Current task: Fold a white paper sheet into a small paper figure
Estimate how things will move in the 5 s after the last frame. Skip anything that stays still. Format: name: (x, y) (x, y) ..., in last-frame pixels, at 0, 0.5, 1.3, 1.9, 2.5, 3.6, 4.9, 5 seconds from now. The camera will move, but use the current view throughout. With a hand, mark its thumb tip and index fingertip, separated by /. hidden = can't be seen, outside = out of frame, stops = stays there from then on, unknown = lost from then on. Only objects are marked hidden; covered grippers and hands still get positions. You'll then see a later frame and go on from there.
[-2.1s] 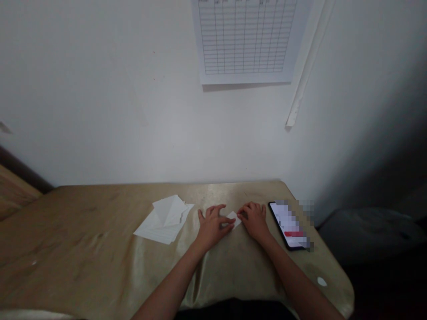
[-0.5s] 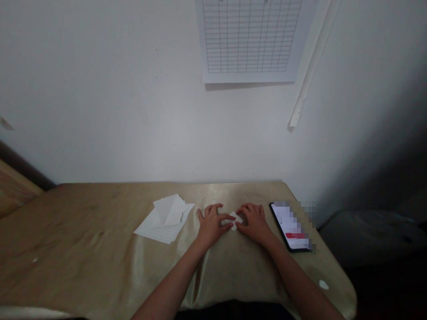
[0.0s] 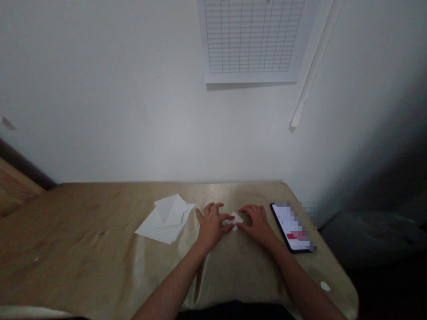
left hand: (232, 226)/(233, 219) (232, 226)/(232, 218) (231, 229)/(232, 221) (229, 223)/(231, 220) stops
right hand: (238, 223)/(239, 213) (239, 223)/(238, 227) (242, 221)/(237, 213) (241, 223)/(234, 218) stops

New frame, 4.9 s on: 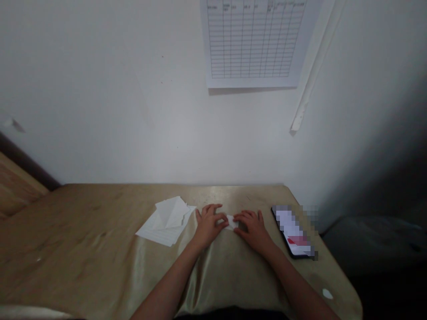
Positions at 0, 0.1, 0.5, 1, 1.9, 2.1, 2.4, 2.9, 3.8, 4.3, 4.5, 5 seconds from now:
left hand: (226, 224)/(228, 223) (227, 224)/(228, 223) (227, 226)/(228, 226) (227, 224)/(228, 223) (228, 224)/(228, 221) (227, 225)/(228, 217) (227, 225)/(229, 223) (228, 226)/(230, 221) (224, 225)/(229, 220) (224, 223)/(227, 221) (225, 223)/(227, 221) (231, 232)/(228, 222)

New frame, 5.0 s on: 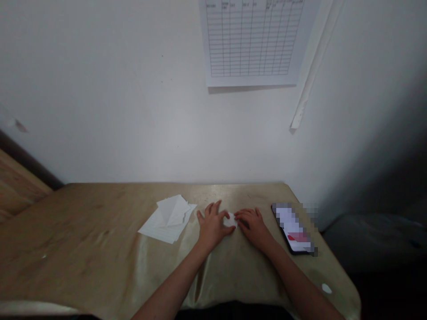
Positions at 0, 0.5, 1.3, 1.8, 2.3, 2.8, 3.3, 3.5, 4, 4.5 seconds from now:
left hand: (232, 229)/(229, 219) (229, 223)/(228, 218) (230, 226)/(228, 218) (232, 231)/(228, 218) (225, 217)/(228, 216) (226, 220)/(228, 217) (233, 230)/(228, 216) (231, 227)/(229, 216) (227, 217)/(229, 216) (227, 217)/(229, 215)

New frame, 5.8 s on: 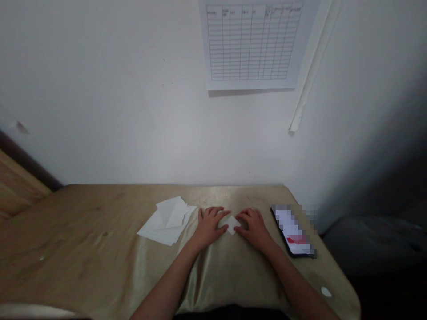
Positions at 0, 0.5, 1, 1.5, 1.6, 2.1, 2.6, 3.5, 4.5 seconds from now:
left hand: (226, 227)/(231, 213) (226, 227)/(228, 219) (228, 220)/(226, 217) (225, 221)/(228, 219) (226, 221)/(229, 219) (228, 228)/(232, 222) (231, 232)/(234, 219) (232, 236)/(235, 218) (236, 233)/(233, 218)
right hand: (237, 228)/(235, 218) (236, 228)/(234, 219) (240, 220)/(240, 220) (238, 225)/(237, 222) (235, 227)/(234, 223) (246, 228)/(233, 223) (241, 222)/(236, 224) (239, 219)/(238, 220) (238, 220)/(239, 221)

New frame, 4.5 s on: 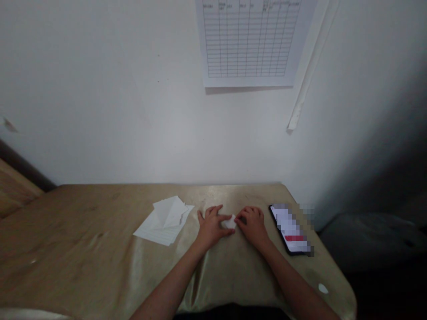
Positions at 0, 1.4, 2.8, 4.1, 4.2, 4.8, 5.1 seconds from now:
right hand: (236, 219)/(237, 220) (236, 219)/(237, 220) (236, 229)/(238, 220) (240, 218)/(238, 220) (240, 219)/(238, 219) (235, 228)/(238, 218) (234, 231)/(238, 219)

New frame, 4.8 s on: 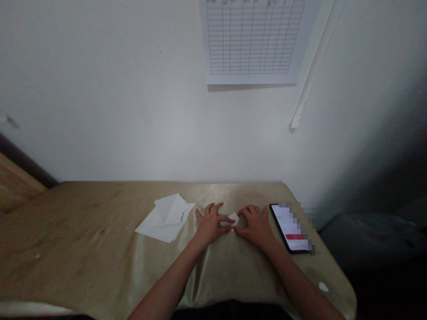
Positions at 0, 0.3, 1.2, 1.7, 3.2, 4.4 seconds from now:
left hand: (230, 229)/(233, 222) (229, 229)/(233, 222) (230, 229)/(233, 219) (231, 228)/(232, 217) (226, 221)/(227, 220) (229, 220)/(229, 219)
right hand: (235, 226)/(238, 216) (234, 229)/(238, 217) (241, 217)/(239, 217) (238, 226)/(234, 221) (237, 221)/(235, 223) (236, 218)/(237, 222)

